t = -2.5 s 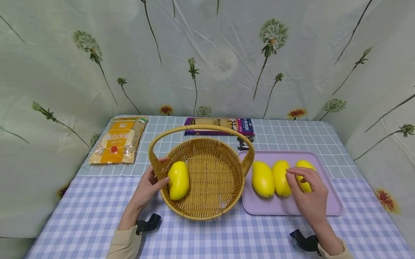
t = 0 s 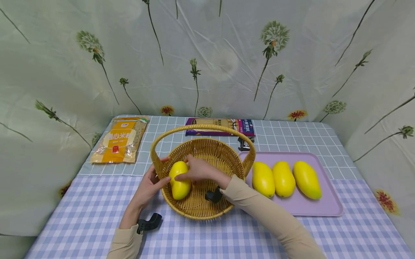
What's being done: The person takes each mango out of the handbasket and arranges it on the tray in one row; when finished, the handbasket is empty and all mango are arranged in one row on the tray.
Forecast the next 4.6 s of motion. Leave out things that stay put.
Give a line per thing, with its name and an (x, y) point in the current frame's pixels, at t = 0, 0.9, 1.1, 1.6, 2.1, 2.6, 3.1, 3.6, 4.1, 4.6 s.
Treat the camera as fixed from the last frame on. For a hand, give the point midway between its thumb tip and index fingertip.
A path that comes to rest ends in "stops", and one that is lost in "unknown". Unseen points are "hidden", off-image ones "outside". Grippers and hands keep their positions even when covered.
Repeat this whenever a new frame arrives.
yellow mango: (180, 181) (184, 182) (186, 181) (189, 181) (190, 177) (194, 173) (199, 175) (207, 177) (221, 182) (248, 179)
right hand: (177, 171) (179, 174) (181, 174) (182, 174) (184, 169) (191, 164) (199, 165) (207, 170) (221, 176) (250, 170)

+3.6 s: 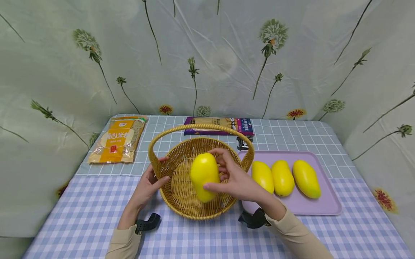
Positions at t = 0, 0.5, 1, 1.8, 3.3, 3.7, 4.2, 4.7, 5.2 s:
yellow mango: (205, 177) (219, 182) (247, 179) (294, 165) (329, 172) (325, 175) (322, 177) (322, 177) hidden
right hand: (205, 170) (220, 176) (249, 170) (299, 158) (336, 168) (333, 172) stops

